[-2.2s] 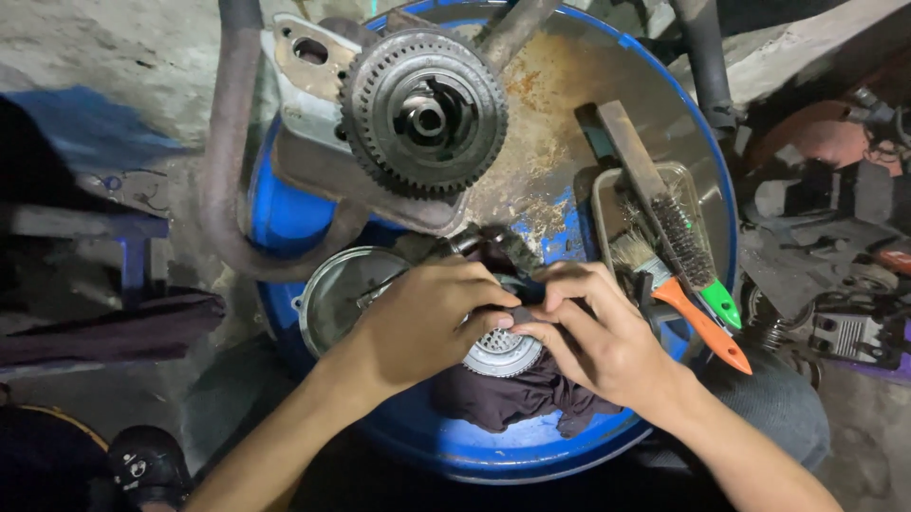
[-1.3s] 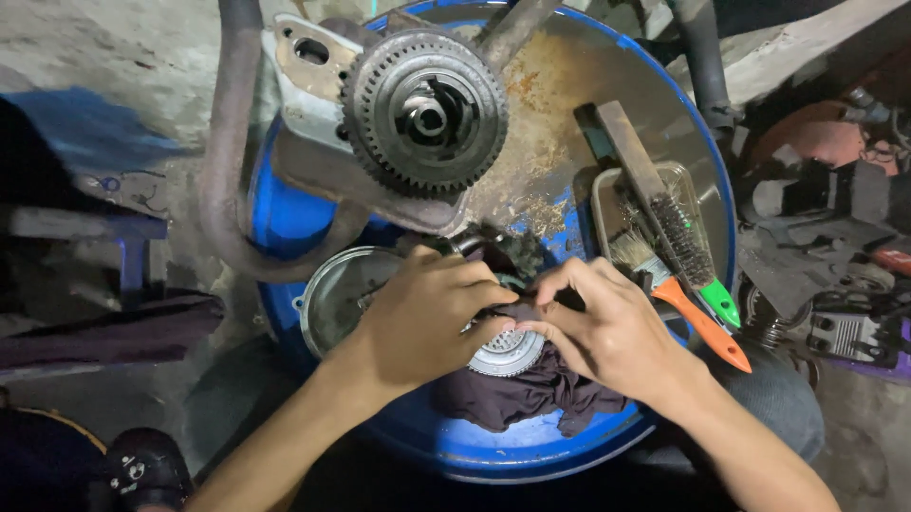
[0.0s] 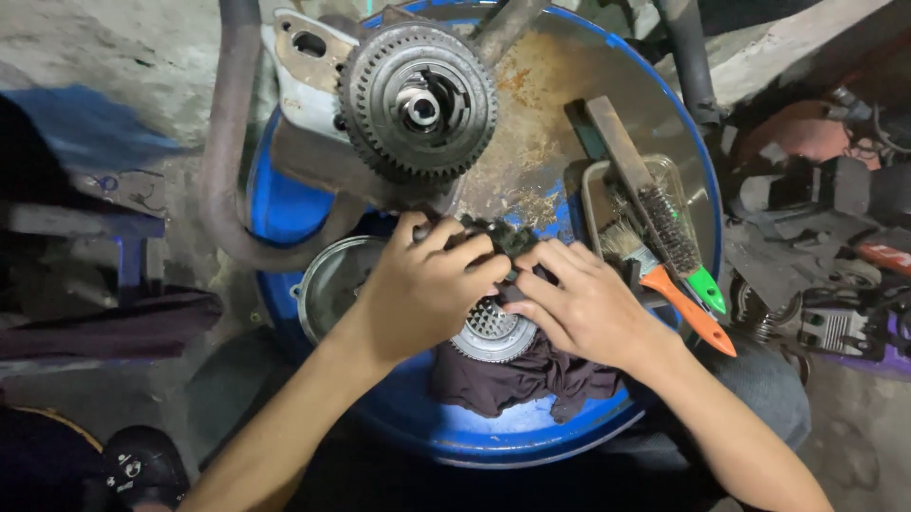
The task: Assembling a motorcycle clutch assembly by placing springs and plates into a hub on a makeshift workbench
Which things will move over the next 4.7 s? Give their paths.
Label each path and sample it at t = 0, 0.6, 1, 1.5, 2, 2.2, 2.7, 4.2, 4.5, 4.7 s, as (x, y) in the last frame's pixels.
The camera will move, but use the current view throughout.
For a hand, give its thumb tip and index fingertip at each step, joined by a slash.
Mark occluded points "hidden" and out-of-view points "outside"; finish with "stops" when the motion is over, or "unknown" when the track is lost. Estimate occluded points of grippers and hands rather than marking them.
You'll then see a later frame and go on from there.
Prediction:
silver gear with splined shaft: (492, 327) (495, 347) (483, 334) (493, 324) (488, 325) (492, 322) stops
dark purple rag: (521, 373) (558, 458) (518, 403) (550, 383) (518, 374) stops
left hand: (503, 274)/(489, 274) (506, 302)/(513, 281) (513, 291)/(511, 232) (522, 326)/(524, 253) (492, 344)/(501, 290) (484, 347)/(495, 291) (465, 338)/(472, 288) (446, 251)/(447, 248) (443, 268)/(449, 246) (439, 261)/(449, 244)
right hand: (511, 304)/(527, 296) (512, 351)/(515, 256) (528, 303)/(529, 287) (529, 259)/(521, 248) (530, 339)/(523, 316) (546, 325)/(540, 322) (530, 301)/(529, 296) (474, 266)/(470, 268) (496, 264)/(499, 269) (477, 266)/(480, 270)

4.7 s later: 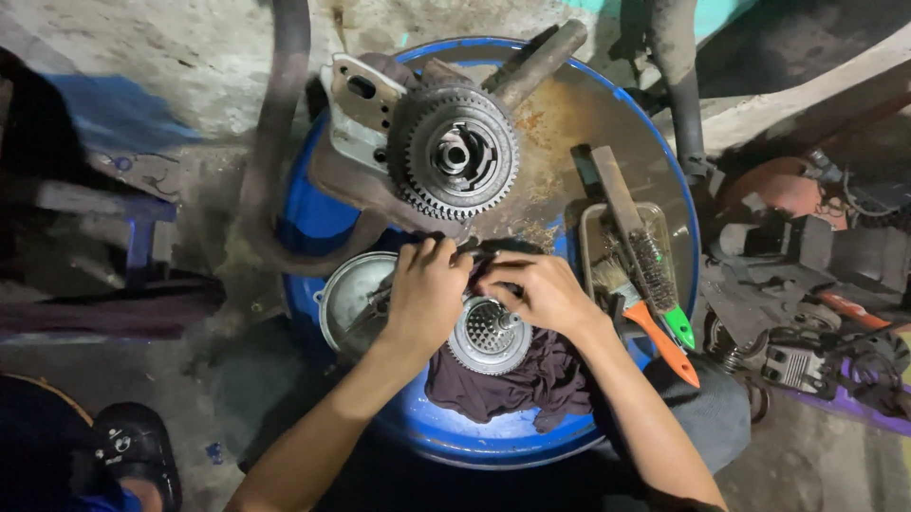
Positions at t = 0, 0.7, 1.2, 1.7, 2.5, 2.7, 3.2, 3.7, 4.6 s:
silver gear with splined shaft: (490, 333) (490, 333) (500, 326) (459, 329) (456, 321) (458, 317) (459, 319) (473, 332) (461, 322)
left hand: (451, 279)/(462, 265) (459, 279)/(465, 281) (549, 298)/(522, 329) (398, 236)/(387, 292) (412, 231)/(401, 274) (413, 229)/(399, 277) (410, 234)/(395, 278) (429, 247)/(409, 292) (412, 241)/(399, 286)
right hand: (485, 288)/(487, 292) (492, 287)/(491, 287) (521, 284)/(517, 282) (594, 290)/(586, 287) (502, 324)/(502, 322) (471, 360)/(468, 364) (468, 365)/(472, 372) (518, 324)/(520, 322) (483, 338)/(490, 346)

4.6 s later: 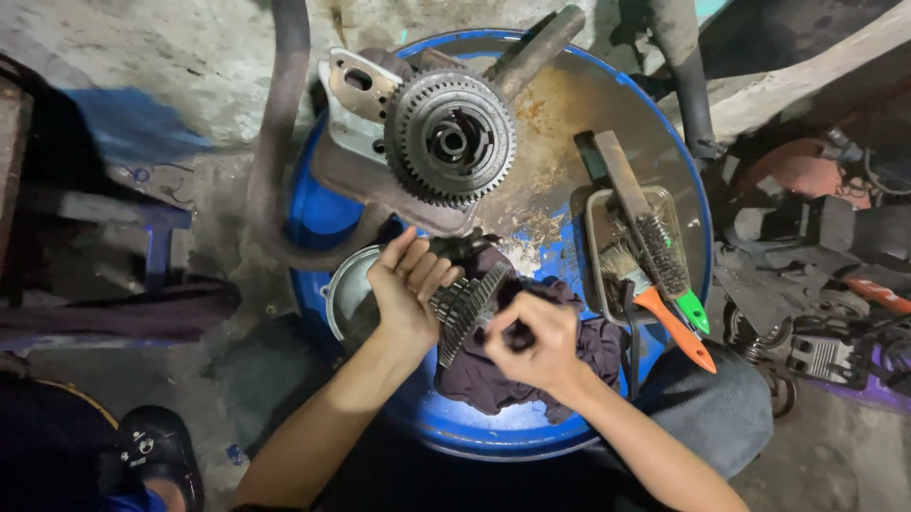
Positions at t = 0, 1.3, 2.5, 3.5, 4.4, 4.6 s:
left hand: (412, 229)/(401, 275) (420, 232)/(407, 275) (416, 236)/(405, 282) (398, 231)/(390, 276) (431, 240)/(413, 286) (420, 239)/(408, 283)
right hand: (486, 324)/(493, 332) (491, 338)/(489, 342) (515, 295)/(513, 299) (463, 348)/(468, 357) (495, 380)/(501, 350) (509, 313)/(515, 325)

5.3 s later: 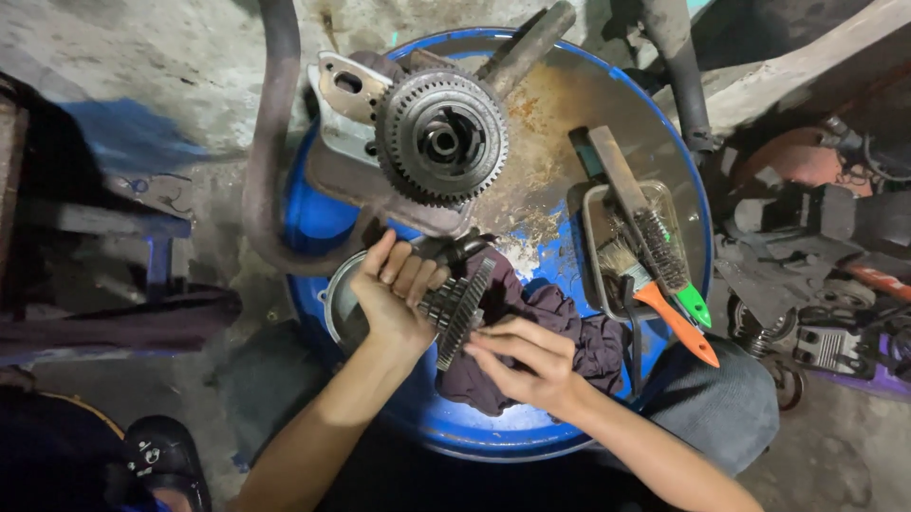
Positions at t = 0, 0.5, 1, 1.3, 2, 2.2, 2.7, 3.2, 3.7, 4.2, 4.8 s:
silver gear with splined shaft: (457, 307) (459, 306) (479, 318) (477, 315) (460, 311) (466, 314) (482, 322) (495, 334) stops
left hand: (389, 235)/(386, 281) (391, 233)/(387, 281) (413, 243)/(405, 290) (415, 240)/(408, 285) (389, 234)/(385, 284) (391, 243)/(390, 293) (420, 261)/(415, 307) (521, 306)/(481, 351) (531, 297)/(506, 341) (526, 295)/(504, 332) (503, 354)/(480, 309)
right hand: (467, 335)/(465, 338) (464, 351)/(466, 362) (514, 306)/(520, 310) (500, 341)/(504, 353) (471, 332)/(482, 338) (470, 366)/(476, 380) (528, 295)/(535, 292) (535, 312)/(525, 302) (525, 315)/(523, 315) (534, 313)/(523, 312) (521, 300)/(513, 303)

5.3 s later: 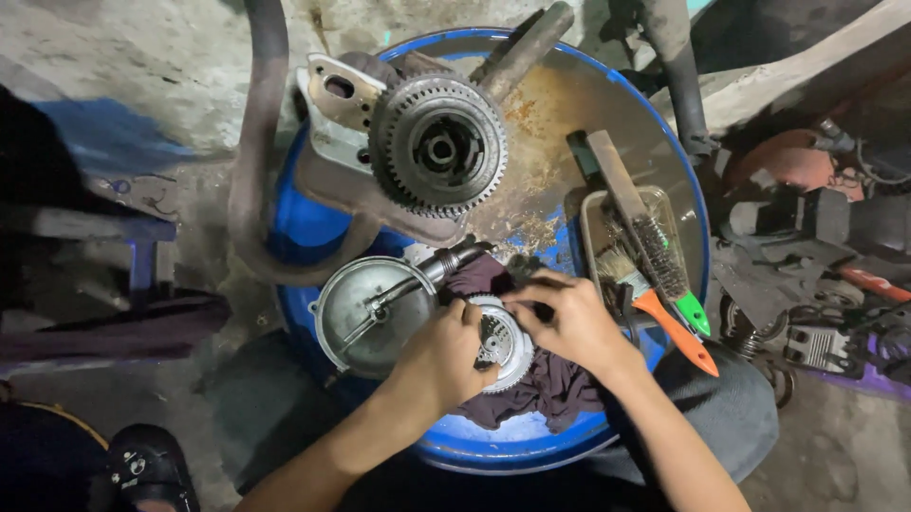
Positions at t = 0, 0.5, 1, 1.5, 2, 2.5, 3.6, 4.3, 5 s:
left hand: (501, 368)/(473, 326) (481, 367)/(471, 322) (480, 374)/(471, 322) (490, 387)/(478, 312) (474, 377)/(468, 318) (490, 375)/(486, 327) (495, 371)/(482, 324) (493, 380)/(511, 337) (509, 359)/(489, 304)
right hand: (511, 309)/(504, 306) (529, 328)/(521, 325) (529, 351)/(522, 352) (533, 351)/(524, 352) (529, 342)/(528, 340) (526, 357)/(523, 352) (525, 361)/(523, 357) (544, 344)/(543, 336) (529, 355)/(531, 350)

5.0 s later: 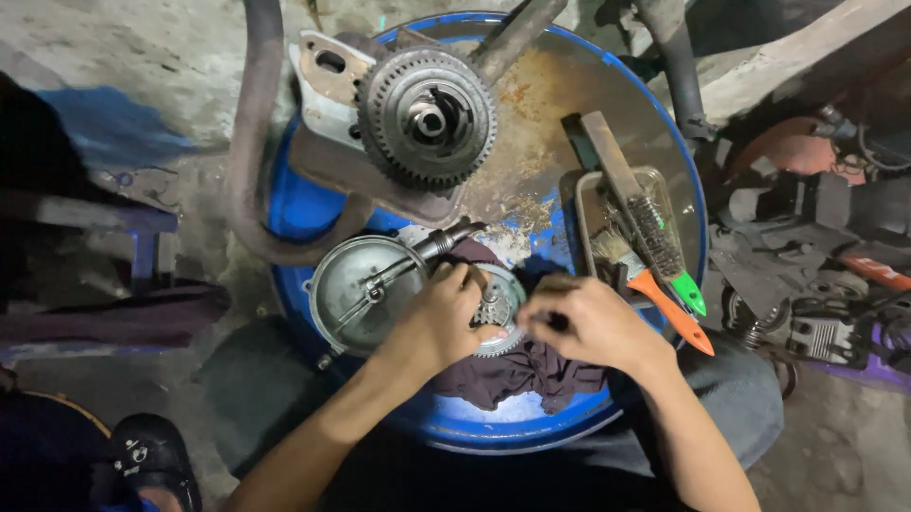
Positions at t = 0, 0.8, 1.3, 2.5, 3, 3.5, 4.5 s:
silver gear with splined shaft: (492, 309) (488, 309) (499, 291) (490, 294) (486, 295) (484, 295) (492, 294)
left hand: (502, 338)/(483, 284) (490, 332)/(484, 293) (506, 311)/(486, 261) (478, 304)/(495, 276) (455, 310)/(482, 272) (449, 293)/(476, 274) (495, 314)/(484, 274)
right hand: (521, 331)/(524, 325) (507, 342)/(507, 336) (510, 323)/(508, 315) (520, 312)/(525, 309) (488, 340)/(490, 338) (517, 305)/(519, 301) (529, 287)/(524, 279)

